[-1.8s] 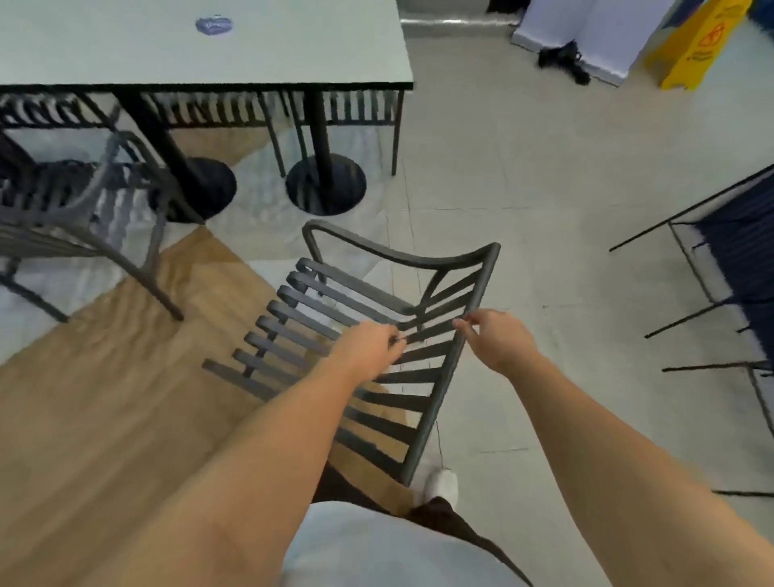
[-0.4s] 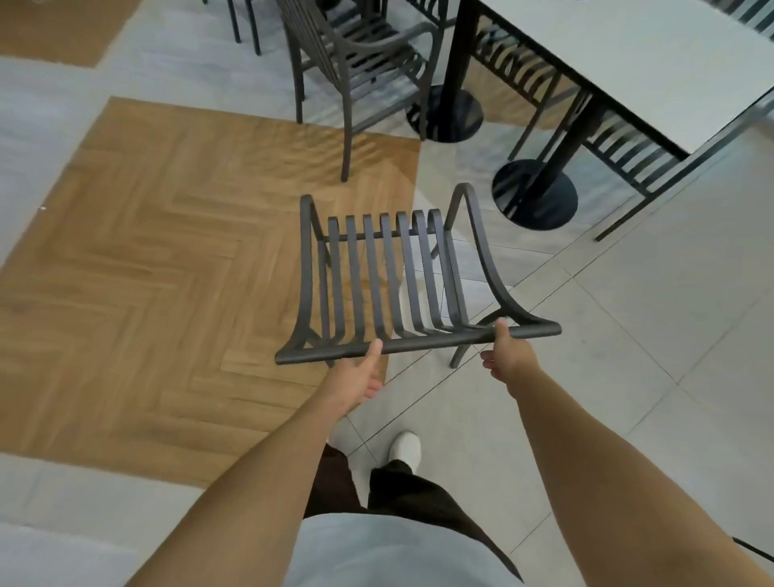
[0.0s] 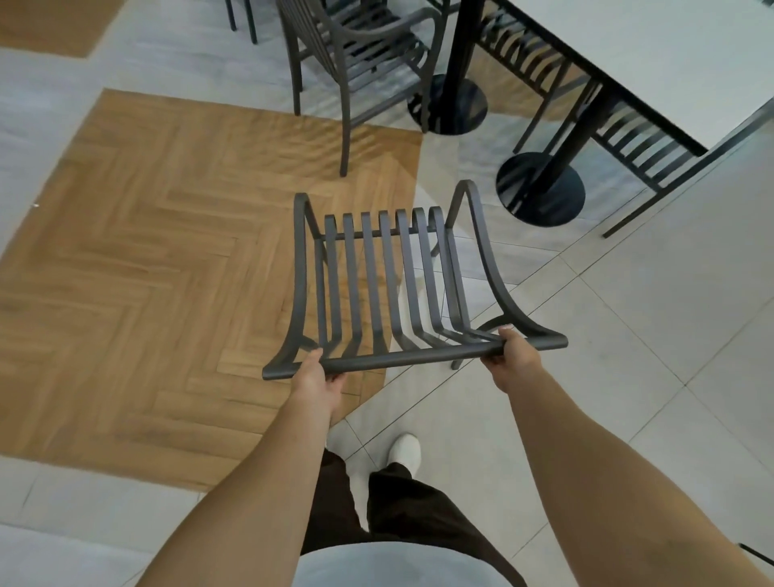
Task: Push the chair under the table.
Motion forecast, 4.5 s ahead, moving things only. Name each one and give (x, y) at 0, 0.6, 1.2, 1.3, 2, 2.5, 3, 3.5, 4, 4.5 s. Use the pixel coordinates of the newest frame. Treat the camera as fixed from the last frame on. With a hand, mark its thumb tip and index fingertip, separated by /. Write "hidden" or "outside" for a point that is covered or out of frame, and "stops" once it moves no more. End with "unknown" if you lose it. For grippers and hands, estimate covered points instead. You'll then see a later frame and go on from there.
dark gray slatted armchair: (393, 297) (381, 277) (356, 231) (357, 221) (364, 187) (364, 184) (379, 192) (420, 173) (450, 162) (458, 166)
left hand: (326, 347)/(326, 360) (296, 305)/(292, 314) (252, 210)/(253, 220) (256, 199)/(257, 208) (265, 123)/(265, 137) (271, 131)/(278, 116) (279, 122)/(291, 129) (335, 85)/(350, 93) (382, 61)/(392, 72) (397, 72)/(404, 72)
right hand: (496, 331)/(494, 338) (459, 323)/(463, 331) (381, 271)/(387, 288) (380, 261)/(383, 277) (347, 208)/(348, 226) (297, 173)/(344, 197) (342, 186)/(348, 191) (402, 152)/(399, 156) (446, 132)/(444, 136) (451, 127)/(459, 132)

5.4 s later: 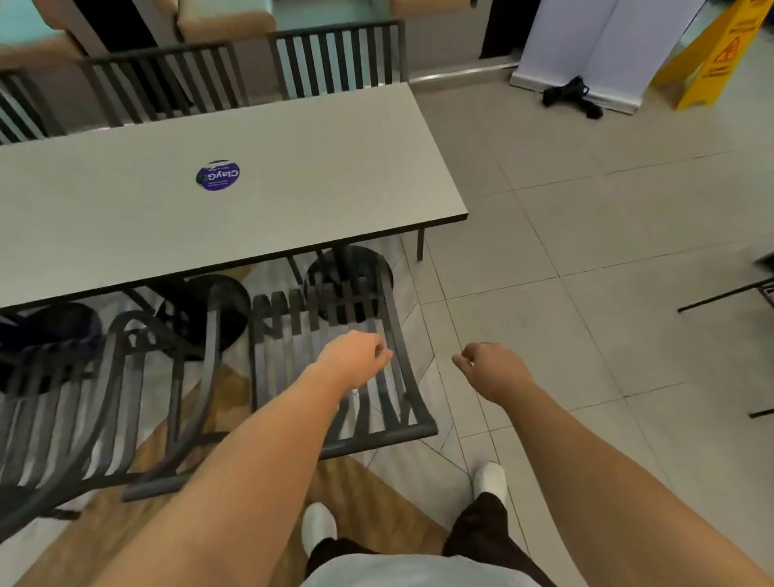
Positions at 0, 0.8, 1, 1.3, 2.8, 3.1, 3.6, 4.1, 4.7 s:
left hand: (389, 349)/(379, 351) (532, 192)/(515, 202) (526, 141)/(511, 154) (513, 89)/(500, 102) outside/(407, 1) outside outside outside/(347, 1) outside
right hand: (457, 353)/(465, 360) (587, 196)/(589, 206) (576, 146)/(578, 155) (557, 88)/(557, 97) outside outside outside outside outside/(319, 11)

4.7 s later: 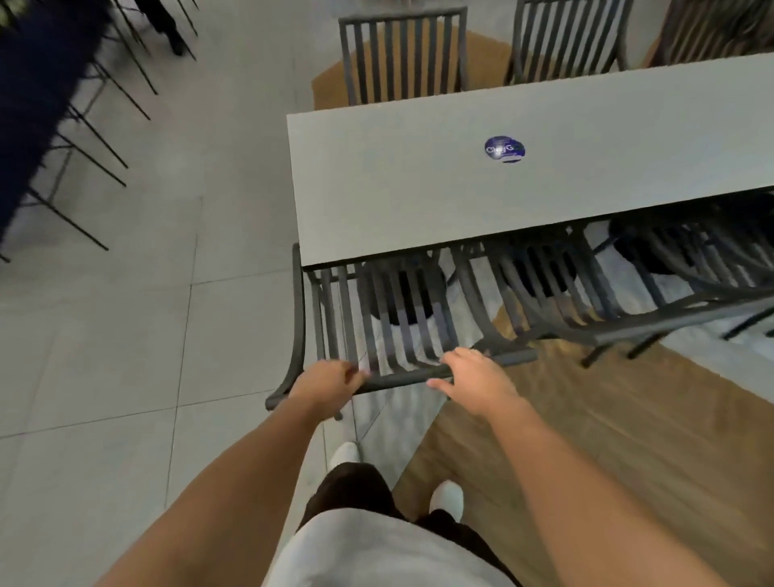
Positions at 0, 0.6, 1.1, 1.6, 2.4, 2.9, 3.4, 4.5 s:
dark gray slatted armchair: (389, 327) (387, 339) (405, 339) (431, 342) (433, 331) (428, 326) stops
left hand: (369, 370)/(355, 387) (331, 392)/(333, 389) (349, 388)/(353, 384) (390, 397)/(393, 397) (394, 370)/(397, 369) (457, 364)/(427, 340) (575, 314)/(555, 316) (685, 325)/(658, 322)
right hand: (428, 377)/(442, 360) (451, 375)/(449, 366) (482, 366)/(478, 367) (523, 375)/(517, 373) (518, 350)/(513, 347) (500, 351)/(508, 336) (634, 300)/(632, 308) (753, 321)/(743, 302)

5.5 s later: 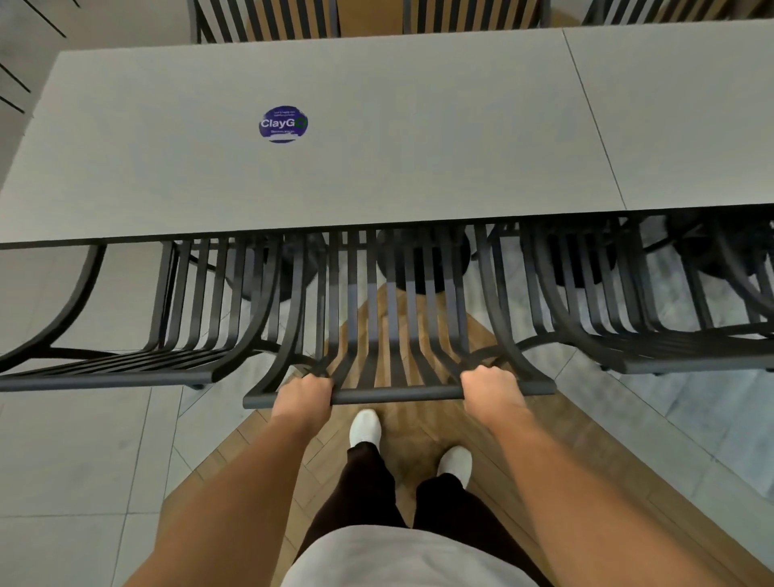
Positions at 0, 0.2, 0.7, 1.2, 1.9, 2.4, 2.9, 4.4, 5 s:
dark gray slatted armchair: (397, 327) (411, 326) (434, 325) (435, 318) (444, 317) (441, 315) (440, 301) (395, 295) (395, 295)
dark gray slatted armchair: (617, 303) (617, 303) (617, 303) (617, 303) (617, 303) (617, 303) (617, 303) (665, 300) (667, 311)
left hand: (320, 395)/(327, 392) (342, 396)/(349, 394) (379, 386)/(382, 383) (390, 358)/(393, 355) (407, 355)/(411, 354) (414, 360)/(415, 355) (513, 344)/(482, 324) (719, 368)/(704, 350) (704, 365)/(695, 361)
right hand: (474, 389)/(471, 387) (500, 394)/(495, 393) (536, 380)/(528, 379) (539, 351)/(535, 350) (558, 350)/(550, 350) (560, 351)/(551, 348) (579, 329)/(584, 336) outside outside

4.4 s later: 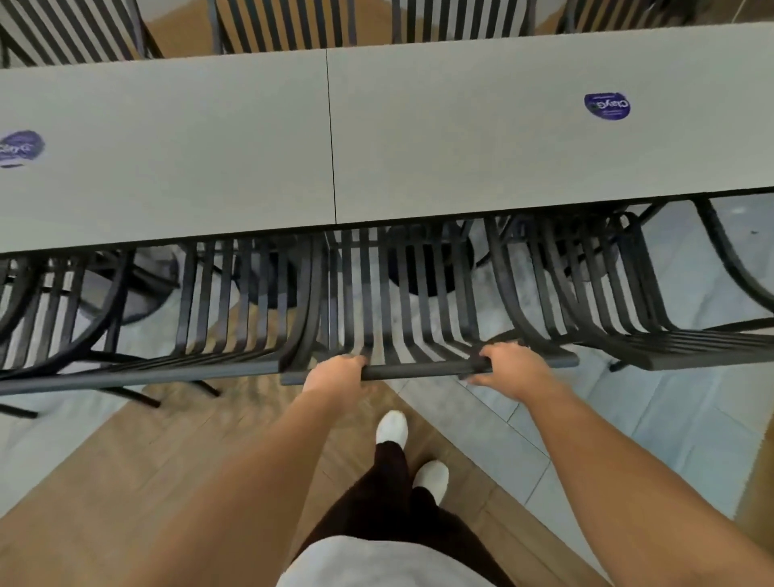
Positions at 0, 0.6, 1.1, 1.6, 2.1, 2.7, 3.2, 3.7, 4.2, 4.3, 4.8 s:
dark gray slatted armchair: (411, 309) (418, 319) (451, 337) (460, 327) (462, 306) (464, 304) (469, 296) stops
dark gray slatted armchair: (623, 290) (623, 290) (623, 290) (623, 290) (623, 290) (623, 290) (623, 290) (623, 290) (766, 283) (753, 286) (755, 292)
left hand: (360, 378)/(365, 360) (353, 376)/(362, 372) (398, 408)/(404, 399) (419, 385)/(423, 377) (420, 342)/(425, 341) (473, 352)/(441, 329) (576, 297)/(553, 296) (762, 320)/(719, 324) (769, 367)/(721, 351) (745, 366)/(711, 351) (719, 354)/(708, 350)
right hand: (467, 379)/(485, 357) (507, 369)/(504, 361) (557, 398)/(550, 391) (572, 375)/(567, 370) (568, 338)/(563, 336) (546, 354)/(555, 338) (674, 291)/(676, 308) outside outside outside outside

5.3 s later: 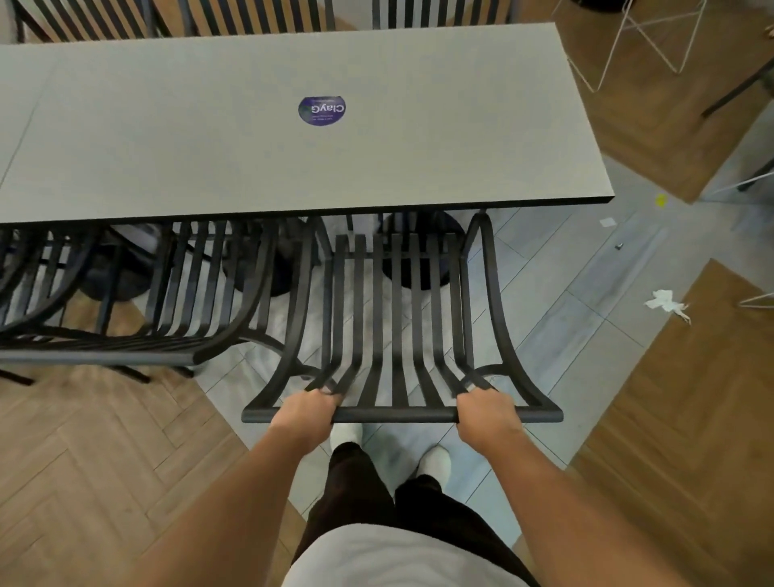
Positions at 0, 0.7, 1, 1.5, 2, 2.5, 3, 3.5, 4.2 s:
dark gray slatted armchair: (399, 339) (419, 328) (430, 313) (433, 298) (444, 296) (444, 295) (442, 294) (449, 291) (449, 291)
left hand: (327, 404)/(339, 393) (355, 377)/(364, 373) (376, 353)/(383, 352) (385, 330)/(390, 330) (398, 333)/(402, 334) (411, 342)/(405, 340) (417, 345)/(406, 341) (485, 296)/(457, 284) (654, 174)/(621, 187)
right hand: (471, 415)/(469, 412) (493, 387)/(493, 383) (514, 357)/(513, 357) (515, 334)/(515, 334) (532, 330)/(529, 330) (519, 341)/(525, 335) (514, 345)/(524, 335) (521, 289)/(534, 286) (733, 171)/(731, 175)

